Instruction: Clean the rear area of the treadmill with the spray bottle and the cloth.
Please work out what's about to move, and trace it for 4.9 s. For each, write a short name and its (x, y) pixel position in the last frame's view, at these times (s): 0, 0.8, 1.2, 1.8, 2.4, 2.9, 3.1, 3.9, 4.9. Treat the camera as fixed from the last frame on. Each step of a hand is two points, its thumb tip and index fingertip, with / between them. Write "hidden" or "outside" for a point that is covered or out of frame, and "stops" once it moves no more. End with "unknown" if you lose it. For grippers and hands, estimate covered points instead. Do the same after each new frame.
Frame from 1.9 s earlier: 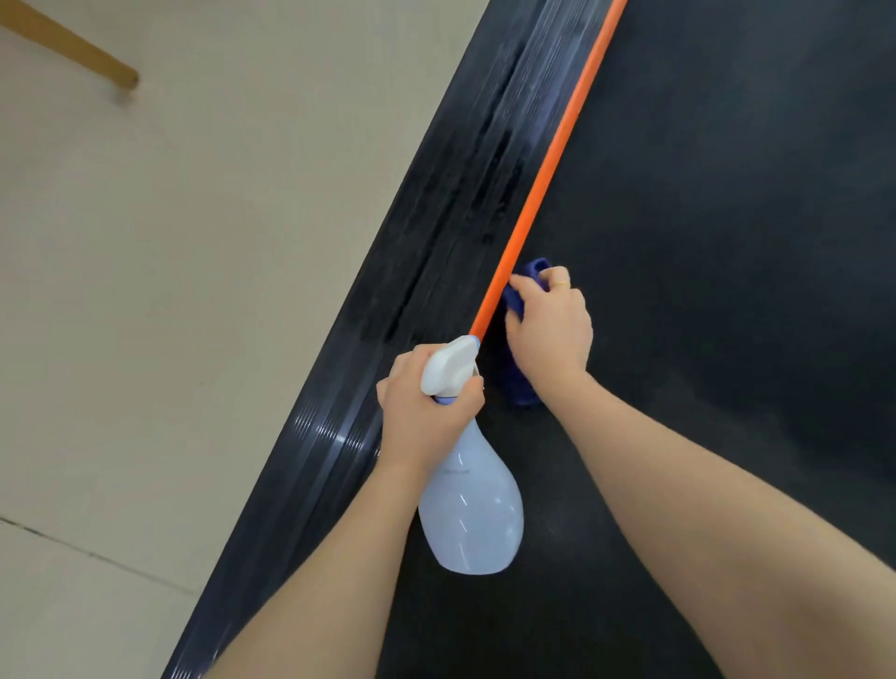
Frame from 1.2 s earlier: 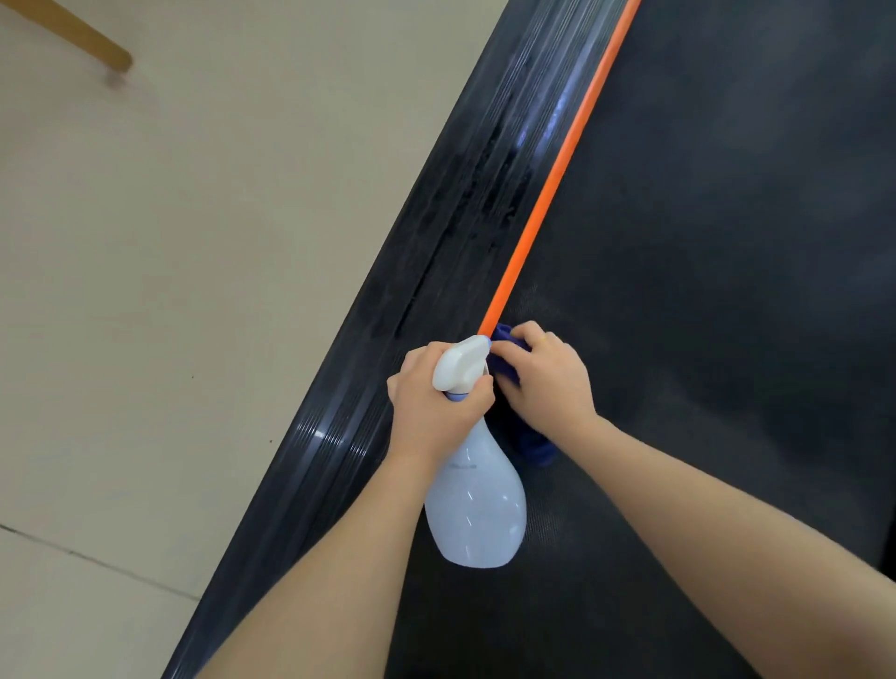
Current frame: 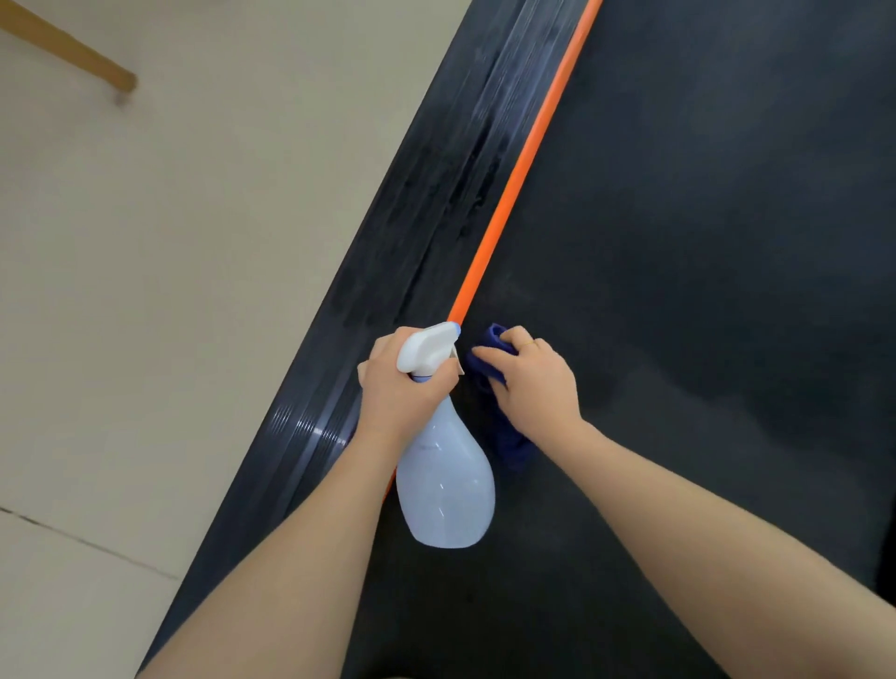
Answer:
translucent white spray bottle: (441, 448) (441, 448) (521, 487) (635, 565) (610, 500) (608, 506) (619, 517) (670, 550) (702, 517)
dark blue cloth: (498, 396) (560, 358) (626, 396) (796, 460) (640, 440) (631, 452) (664, 390) (754, 439) (718, 483)
left hand: (455, 359)/(447, 339) (453, 360)/(440, 335) (582, 417)/(570, 388) (719, 511)/(695, 428) (617, 406)/(599, 380) (627, 438)/(607, 382) (639, 441)/(626, 391) (715, 470)/(718, 427) (724, 427)/(721, 392)
right hand: (492, 389)/(478, 362) (569, 355)/(563, 324) (635, 364)/(629, 333) (811, 442)/(800, 403) (617, 476)/(581, 449) (632, 465)/(607, 438) (664, 372)/(648, 344) (756, 422)/(743, 388) (703, 470)/(674, 428)

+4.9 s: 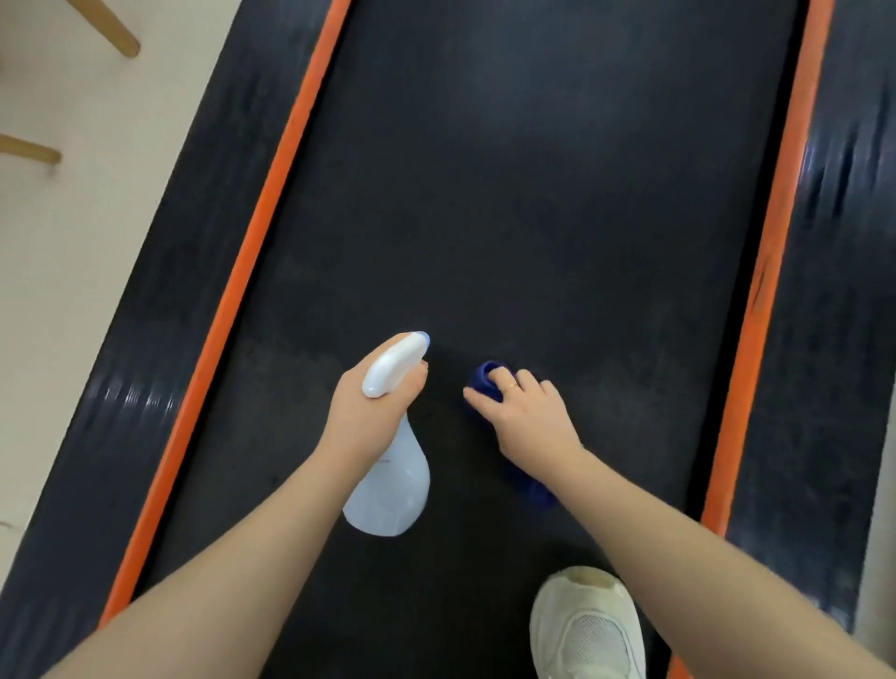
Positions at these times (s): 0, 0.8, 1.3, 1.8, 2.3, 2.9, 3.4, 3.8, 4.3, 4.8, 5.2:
translucent white spray bottle: (396, 451) (425, 457) (536, 493) (590, 448) (565, 400) (559, 405) (533, 419) (535, 408) (521, 396) (495, 388) (497, 394)
dark blue cloth: (507, 427) (555, 482) (734, 446) (696, 426) (673, 335) (640, 389) (625, 389) (627, 357) (567, 401) (548, 428) (556, 436)
left hand: (422, 365)/(419, 333) (463, 380)/(461, 342) (641, 458)/(633, 434) (664, 367)/(649, 347) (604, 316)/(598, 295) (600, 319)/(591, 296) (566, 329)/(553, 313) (573, 316)/(561, 301) (579, 322)/(578, 301) (566, 322)/(569, 310) (568, 328)/(573, 308)
right hand: (493, 417)/(459, 379) (562, 476)/(525, 436) (759, 423)/(738, 381) (715, 405)/(717, 362) (689, 331)/(681, 281) (643, 390)/(635, 345) (626, 387)/(611, 340) (632, 346)/(632, 300) (566, 395)/(547, 356) (550, 401)/(536, 364) (560, 405)/(548, 365)

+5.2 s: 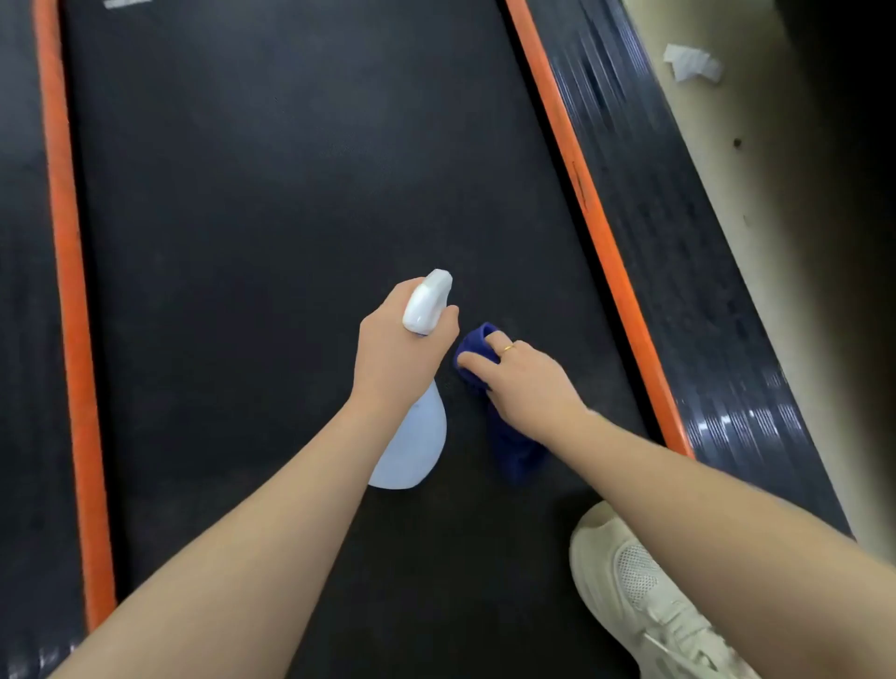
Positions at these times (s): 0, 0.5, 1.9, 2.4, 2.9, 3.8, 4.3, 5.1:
translucent white spray bottle: (419, 400) (426, 415) (204, 663) (269, 672) (133, 655) (134, 652) (137, 648) outside
dark blue cloth: (500, 406) (533, 394) (285, 517) (300, 454) (259, 445) (228, 462) (236, 500) (239, 588)
left hand: (445, 303)/(440, 283) (452, 319)/(438, 300) (141, 572)/(116, 573) (240, 558)/(219, 558) (65, 566)/(48, 562) (85, 555)/(61, 555) (82, 556)/(61, 555) outside
right hand: (487, 376)/(457, 347) (538, 376)/(506, 347) (256, 491)/(214, 473) (264, 416)/(230, 389) (196, 446)/(158, 438) (147, 437)/(131, 416) (167, 489)/(136, 473) (191, 628)/(164, 623)

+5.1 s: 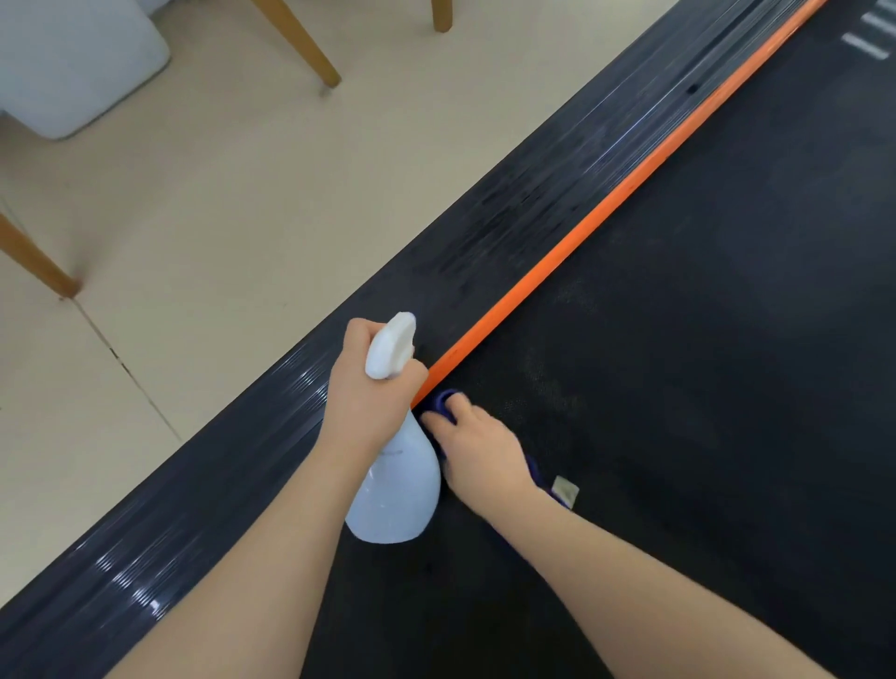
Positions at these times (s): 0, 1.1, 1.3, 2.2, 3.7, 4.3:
translucent white spray bottle: (395, 448) (410, 542) (392, 530) (388, 548) (358, 473) (356, 468)
dark blue cloth: (486, 459) (536, 443) (568, 487) (584, 505) (529, 419) (514, 458)
left hand: (410, 361)/(395, 339) (447, 456)/(446, 448) (425, 439)/(416, 427) (438, 462)/(440, 438) (386, 398)/(383, 387) (388, 393)/(398, 373)
right hand: (441, 441)/(429, 415) (545, 416)/(524, 373) (576, 455)/(555, 411) (591, 458)/(590, 438) (546, 370)/(560, 323) (454, 443)/(455, 396)

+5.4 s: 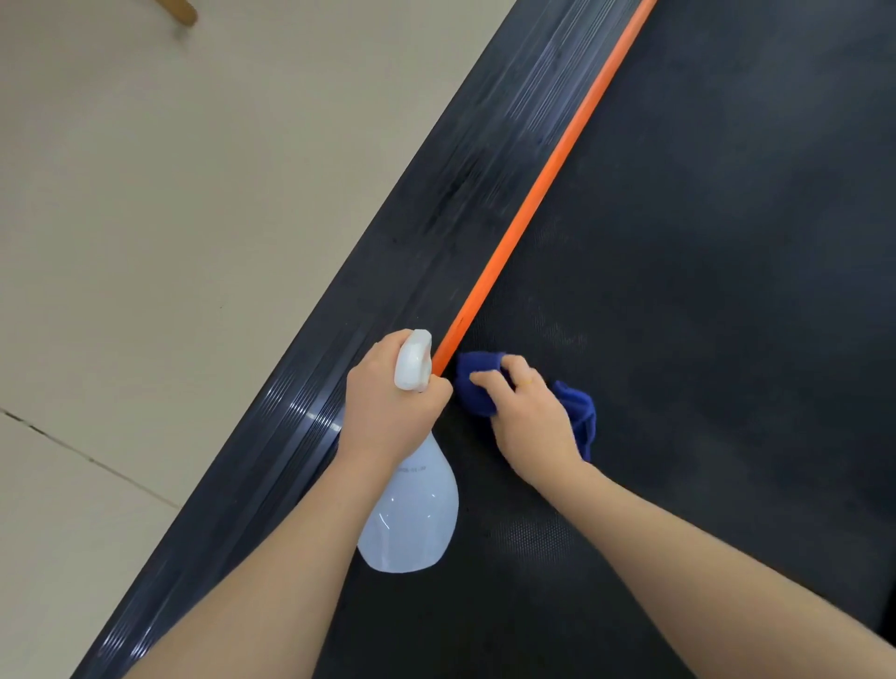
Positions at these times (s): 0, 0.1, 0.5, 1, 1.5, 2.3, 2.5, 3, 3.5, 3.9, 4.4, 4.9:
translucent white spray bottle: (412, 468) (415, 466) (408, 470) (411, 468) (394, 494) (479, 547) (534, 562) (568, 584) (652, 586) (648, 576) (682, 633) (696, 600)
dark blue cloth: (521, 402) (527, 405) (560, 388) (560, 393) (523, 420) (621, 441) (622, 532) (671, 520) (722, 460) (725, 506) outside (807, 565)
left hand: (432, 385)/(432, 354) (430, 384)/(432, 361) (434, 377)/(428, 352) (432, 381)/(428, 354) (417, 405)/(420, 368) (534, 472)/(545, 433) (580, 486)/(606, 439) (643, 507)/(631, 503) (680, 498)/(678, 507) (681, 490)/(678, 495) (768, 567)/(749, 554) (751, 517)/(719, 467)
right hand: (501, 409)/(480, 382) (522, 372)/(500, 345) (561, 351)/(542, 326) (572, 346)/(562, 314) (532, 403)/(520, 362) (646, 432)/(629, 390) (611, 542)/(601, 501) (641, 542)/(651, 479) (716, 465)/(699, 431) (718, 513)/(697, 483) outside (813, 552)/(819, 510)

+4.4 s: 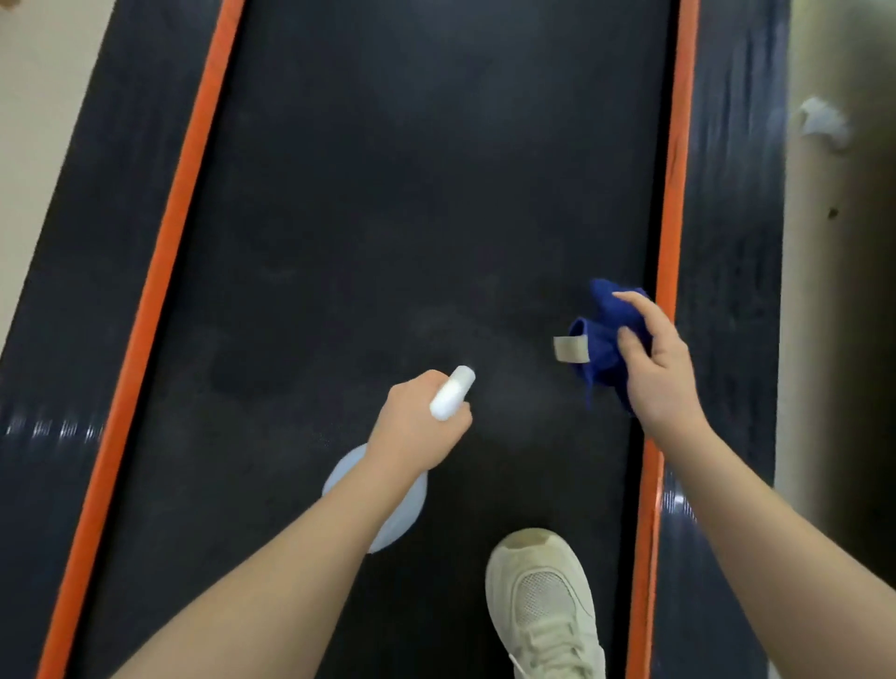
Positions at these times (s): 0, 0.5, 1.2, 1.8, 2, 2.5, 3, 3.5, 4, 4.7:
translucent white spray bottle: (395, 480) (410, 450) (356, 397) (356, 429) (365, 432) (407, 420) (432, 429) (446, 424) (479, 421) (491, 403)
dark blue cloth: (610, 340) (549, 389) (462, 351) (455, 341) (476, 376) (567, 331) (609, 317) (609, 330) (641, 336) (563, 335)
left hand: (463, 399)/(455, 396) (437, 364)/(417, 333) (363, 327)/(364, 290) (376, 350)/(366, 313) (390, 357)/(385, 317) (440, 348)/(440, 306) (478, 366)/(483, 326) (501, 367)/(510, 326) (574, 391)/(566, 383) (520, 330)/(499, 299)
right hand: (622, 329)/(613, 290) (549, 376)/(549, 339) (452, 333)/(418, 321) (454, 345)/(420, 307) (483, 371)/(449, 352) (581, 330)/(560, 292) (610, 323)/(609, 285) (620, 348)/(618, 303) (658, 342)/(661, 300) (576, 356)/(571, 304)

